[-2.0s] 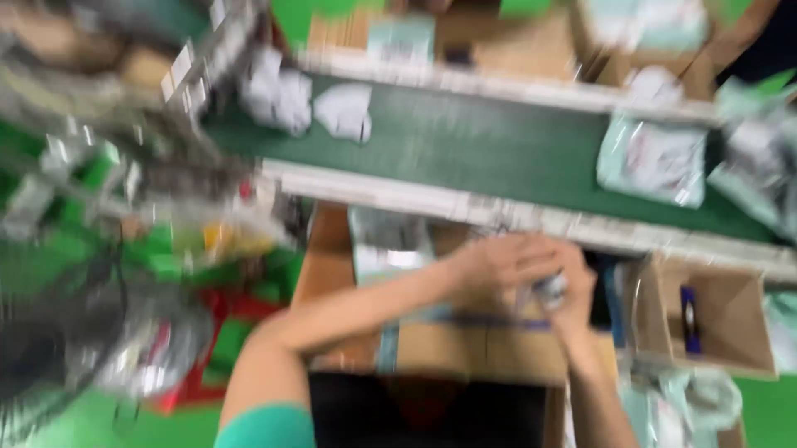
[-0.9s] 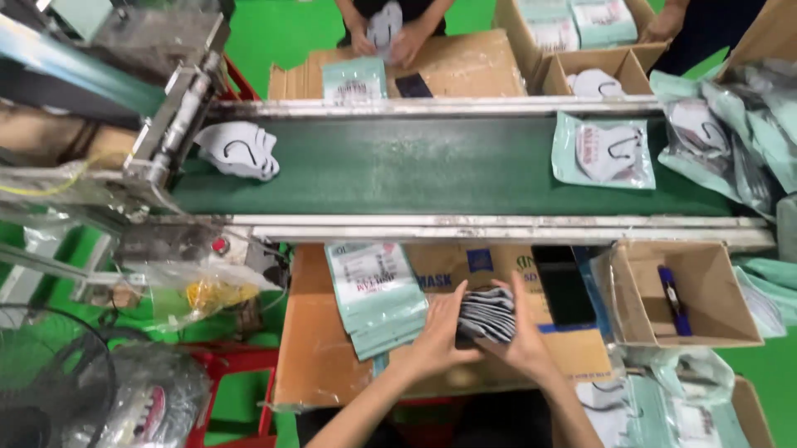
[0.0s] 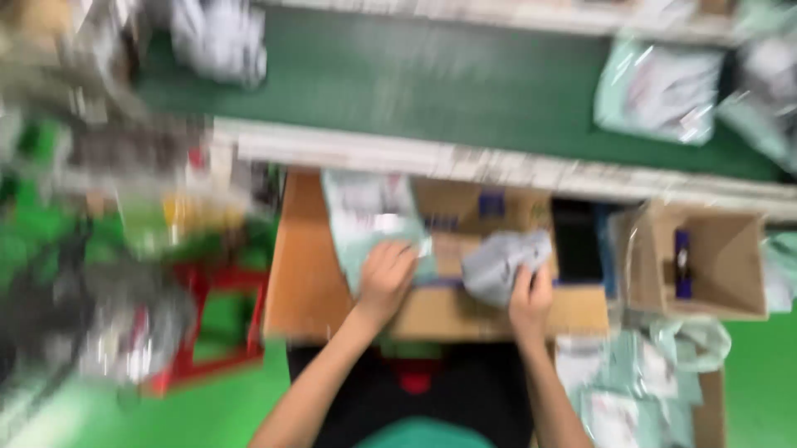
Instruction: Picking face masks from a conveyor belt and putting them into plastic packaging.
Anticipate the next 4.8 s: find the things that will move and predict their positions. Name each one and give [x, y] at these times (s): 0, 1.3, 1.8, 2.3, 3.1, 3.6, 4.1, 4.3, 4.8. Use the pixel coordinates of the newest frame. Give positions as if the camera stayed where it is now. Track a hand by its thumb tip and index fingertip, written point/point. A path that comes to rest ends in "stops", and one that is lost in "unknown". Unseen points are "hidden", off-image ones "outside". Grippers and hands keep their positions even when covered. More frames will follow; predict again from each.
stack of white face masks: [504, 265] [442, 271] [458, 228] [484, 276] [455, 320] hidden hidden hidden hidden
mint green plastic pouch: [376, 227] [412, 221] [462, 223] [481, 274] [456, 309] hidden hidden hidden hidden
stack of white face masks: [218, 40] [218, 40] [218, 40] [218, 40] [218, 40] [310, 51] [328, 58] [329, 60] [540, 268]
left hand: [414, 259]/[415, 249] [433, 273]/[429, 252] [488, 316]/[489, 308] [458, 284]/[463, 269] [454, 290]/[453, 281] [359, 110]/[328, 44] [355, 94]/[363, 71] [348, 81]/[356, 63] [507, 259]/[536, 234]
right hand: [524, 265]/[528, 250] [455, 263]/[473, 242] [485, 272]/[482, 276] [516, 286]/[539, 260] [496, 283]/[496, 281] [725, 225]/[707, 200] [499, 235]/[492, 224] [486, 249]/[479, 240] [516, 263]/[519, 236]

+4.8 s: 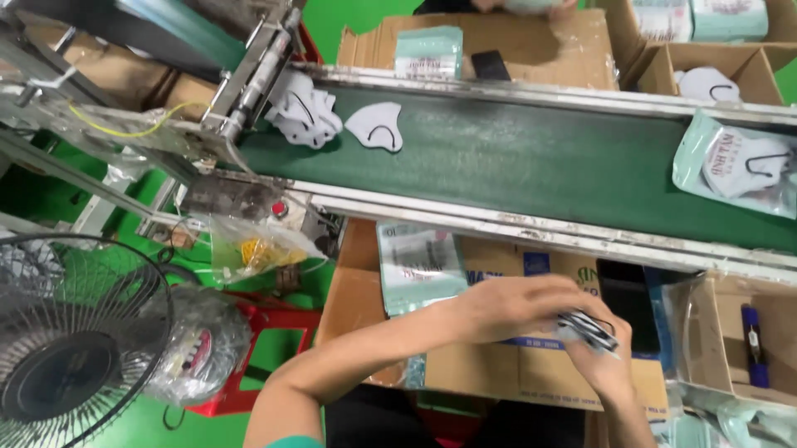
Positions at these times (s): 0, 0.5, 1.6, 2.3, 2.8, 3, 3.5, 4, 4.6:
stack of white face masks: [585, 330] [559, 321] [538, 328] [492, 300] [486, 329] [503, 306] [470, 293] [474, 302] [484, 351]
single white face mask: [375, 126] [424, 132] hidden hidden hidden hidden hidden hidden hidden
mint green plastic pouch: [420, 264] [420, 264] [420, 264] [420, 264] [435, 276] [464, 256] [435, 242] [479, 297] [494, 340]
left hand: [551, 318]/[581, 296] [434, 149]/[429, 147] [532, 352]/[519, 286] [427, 300]/[431, 293] [453, 293]/[450, 290] [492, 325]/[487, 315] [464, 297]/[458, 286] [519, 397]/[523, 376] [450, 326]/[453, 310]
right hand: [561, 324]/[564, 297] [551, 336]/[560, 319] [519, 353]/[576, 291] [517, 302]/[511, 287] [488, 317]/[500, 307] [512, 312]/[525, 300] [507, 313]/[499, 307] [521, 323]/[518, 306] [556, 329]/[574, 304]

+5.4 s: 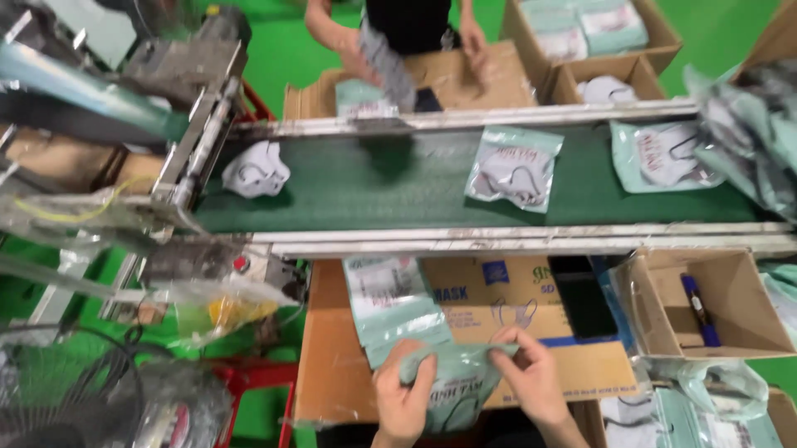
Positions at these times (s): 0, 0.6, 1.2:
left hand: [432, 358]/[432, 360] [440, 380]/[441, 368] [451, 384]/[449, 373]
right hand: [494, 354]/[497, 351] [475, 379]/[478, 368] [481, 385]/[475, 369]

